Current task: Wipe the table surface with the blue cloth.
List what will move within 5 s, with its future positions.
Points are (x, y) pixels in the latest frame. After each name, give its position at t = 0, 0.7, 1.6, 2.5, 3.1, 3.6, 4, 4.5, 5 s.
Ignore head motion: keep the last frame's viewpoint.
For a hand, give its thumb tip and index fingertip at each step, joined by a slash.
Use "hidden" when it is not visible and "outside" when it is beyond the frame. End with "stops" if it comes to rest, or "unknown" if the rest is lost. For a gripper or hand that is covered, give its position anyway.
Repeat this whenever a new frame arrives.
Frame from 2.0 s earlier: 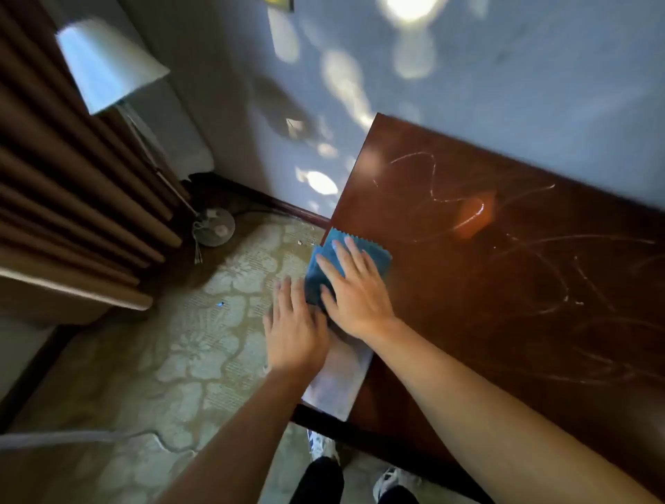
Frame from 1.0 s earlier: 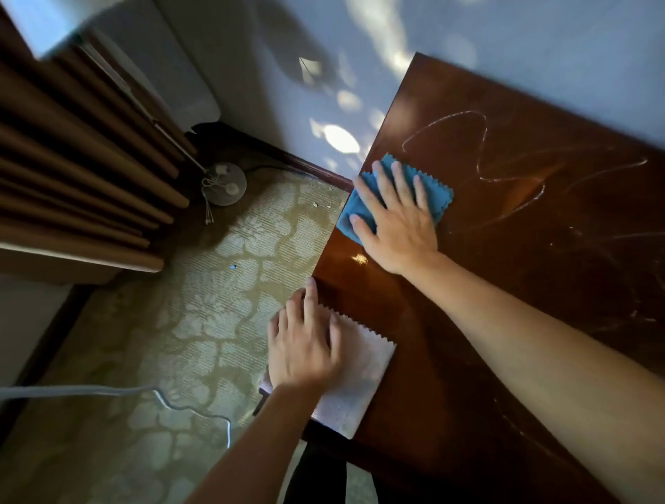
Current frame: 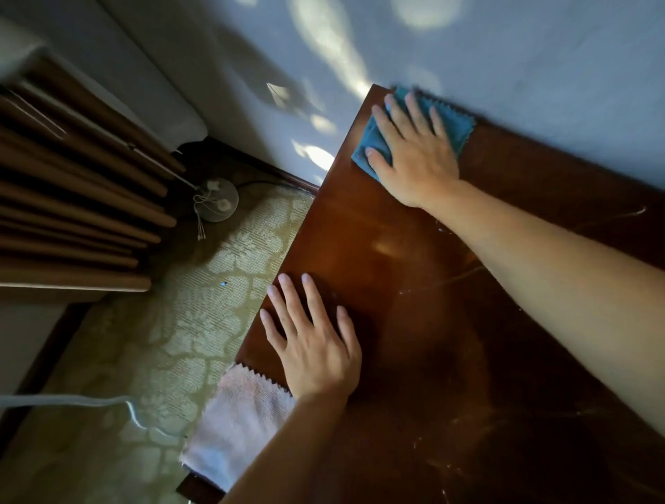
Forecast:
blue cloth: (414, 142) (382, 226) (488, 177) (485, 264) (421, 364) (389, 443) (375, 462) (395, 462) outside
left hand: (333, 308)/(298, 279) (334, 310)/(296, 281) (336, 309)/(296, 278) (336, 308)/(298, 278) (337, 311)/(303, 277) (305, 389)/(301, 342) (306, 390)/(303, 343) (310, 394)/(306, 346) (405, 441)/(409, 391)
right hand: (370, 146)/(381, 103) (342, 243)/(342, 197) (442, 177)/(457, 134) (439, 275)/(440, 228) (377, 376)/(376, 323) (342, 455)/(346, 399) (326, 454)/(347, 407) (345, 453)/(371, 402) (433, 489)/(471, 453)

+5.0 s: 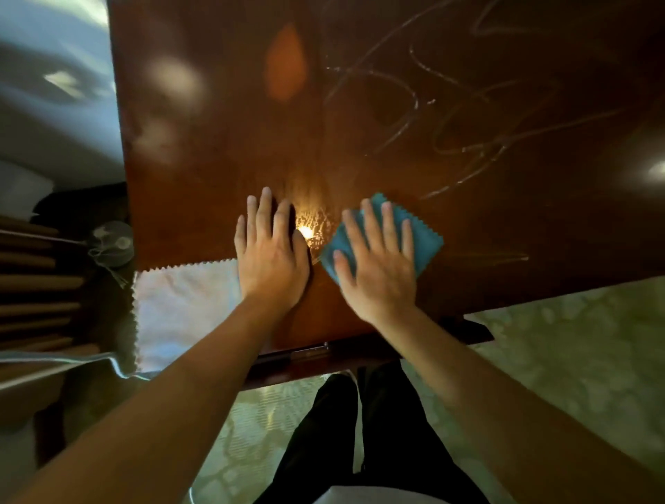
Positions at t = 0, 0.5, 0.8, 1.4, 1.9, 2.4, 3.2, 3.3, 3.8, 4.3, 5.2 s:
blue cloth: (380, 248) (491, 252) (420, 258) (450, 191) (403, 190) (383, 165) (400, 105) (349, 123) (342, 89) (344, 61) outside
left hand: (293, 229)/(280, 199) (303, 231)/(283, 202) (301, 232)/(283, 203) (301, 232)/(285, 203) (300, 233)/(284, 206) (303, 232)/(286, 208) (284, 118)/(267, 92) (284, 117)/(269, 92) (285, 117)/(269, 93) (284, 119)/(268, 96) (282, 122)/(268, 98)
right hand: (337, 249)/(353, 212) (451, 236)/(475, 207) (381, 256)/(388, 220) (405, 189)/(418, 157) (363, 197)/(368, 162) (343, 174)/(345, 141) (358, 99)/(375, 69) (310, 128)/(318, 95) (305, 89)/(322, 56) (305, 65)/(324, 32) (296, 6)/outside

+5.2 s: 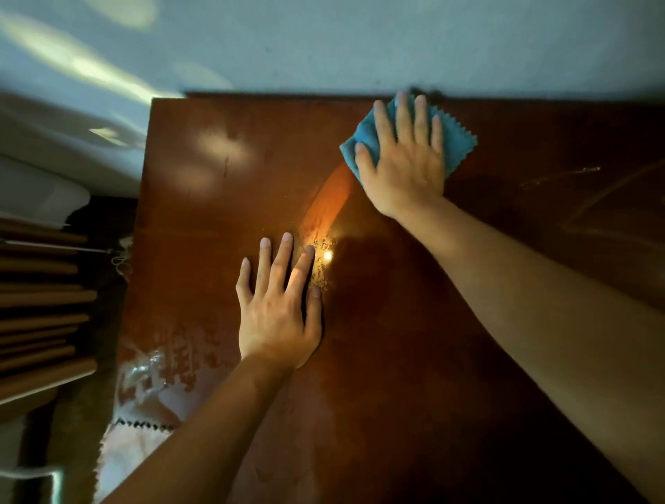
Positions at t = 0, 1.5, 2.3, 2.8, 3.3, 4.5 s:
blue cloth: (408, 143) (570, 154) (539, 225) (548, 273) (505, 337) (574, 394)
left hand: (312, 284)/(304, 246) (419, 284)/(390, 245) (421, 283)/(392, 244) (424, 283)/(391, 244) (427, 284)/(394, 244) (440, 295)/(397, 241)
right hand: (361, 147)/(385, 104) (518, 144)/(550, 108) (490, 226)/(497, 184) (496, 273)/(506, 231) (459, 338)/(466, 290) (524, 373)/(552, 333)

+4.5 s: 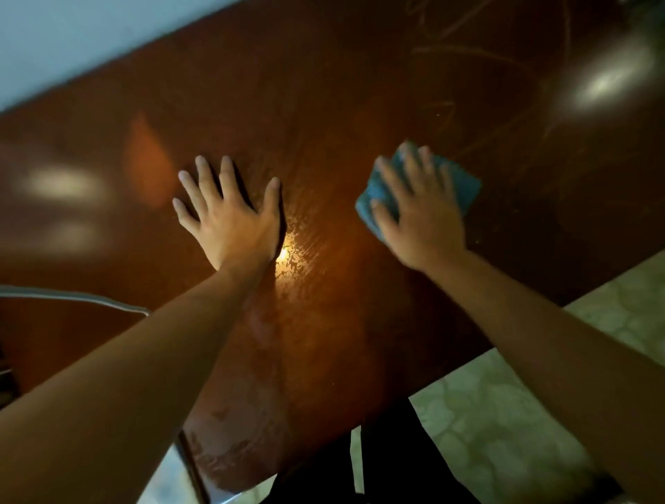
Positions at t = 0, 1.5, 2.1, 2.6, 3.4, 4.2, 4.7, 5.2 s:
blue cloth: (418, 195) (498, 246) (569, 239) (601, 220) (584, 231) outside (641, 153) (639, 135)
left hand: (272, 178)/(221, 158) (390, 214)/(353, 167) (391, 212)/(354, 167) (486, 225)/(466, 182) (485, 224)/(461, 183) stops
right hand: (375, 202)/(383, 161) (454, 244)/(470, 202) (516, 235)/(547, 198) (554, 219)/(575, 181) (542, 236)/(551, 196) (661, 164)/outside (597, 146)/(625, 112) (598, 127)/(622, 93)

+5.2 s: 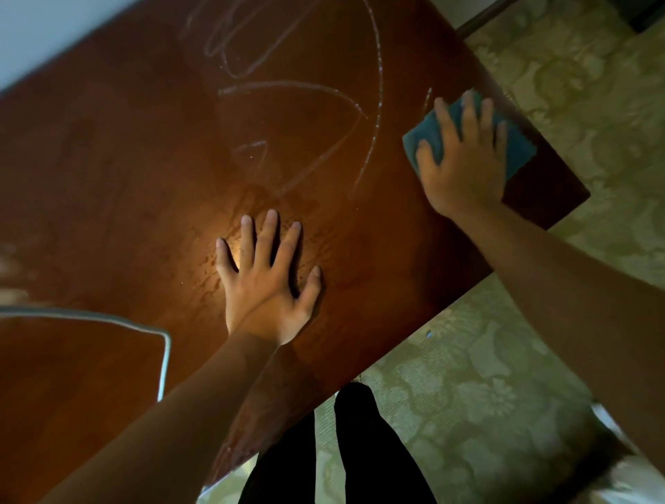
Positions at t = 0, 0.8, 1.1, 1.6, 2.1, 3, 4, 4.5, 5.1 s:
blue cloth: (469, 143) (355, 186) (357, 165) (323, 153) (278, 143) (395, 98) (488, 147) (452, 100) (385, 81)
left hand: (314, 264)/(291, 222) (306, 263)/(284, 222) (218, 218)/(201, 184) (206, 215)/(191, 184) (208, 217)/(194, 185) (240, 209)/(219, 177) (345, 191)/(319, 162) (344, 191)/(318, 162) (235, 165)/(207, 134)
right hand: (425, 142)/(448, 101) (312, 203)/(320, 157) (311, 162)/(337, 122) (280, 142)/(305, 103) (236, 144)/(254, 101) (351, 104)/(363, 64) (441, 154)/(451, 112) (411, 98)/(426, 62) (339, 76)/(360, 38)

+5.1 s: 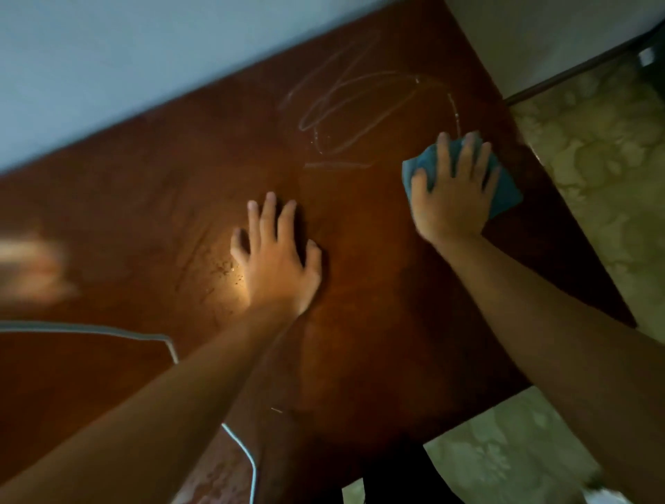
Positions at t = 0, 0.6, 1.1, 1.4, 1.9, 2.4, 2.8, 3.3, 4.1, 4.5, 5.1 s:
blue cloth: (460, 183) (346, 216) (341, 208) (348, 163) (327, 127) (319, 110) (314, 139) (246, 113) (228, 116) (321, 127) (355, 128)
left hand: (310, 239)/(288, 202) (282, 226)/(257, 195) (284, 228)/(259, 195) (283, 229)/(262, 198) (281, 225)/(260, 196) (285, 202)/(261, 184) (296, 195)/(267, 179) (297, 198)/(268, 179) (298, 198)/(271, 178) (298, 196)/(270, 177) (345, 200)/(321, 174)
right hand: (419, 171)/(443, 139) (310, 216)/(324, 180) (304, 221)/(306, 183) (308, 170)/(314, 136) (288, 143)/(290, 108) (286, 133)/(279, 96) (285, 168)/(270, 139) (218, 135)/(201, 109) (205, 143)/(183, 119) (294, 151)/(278, 121) (327, 156)/(312, 126)

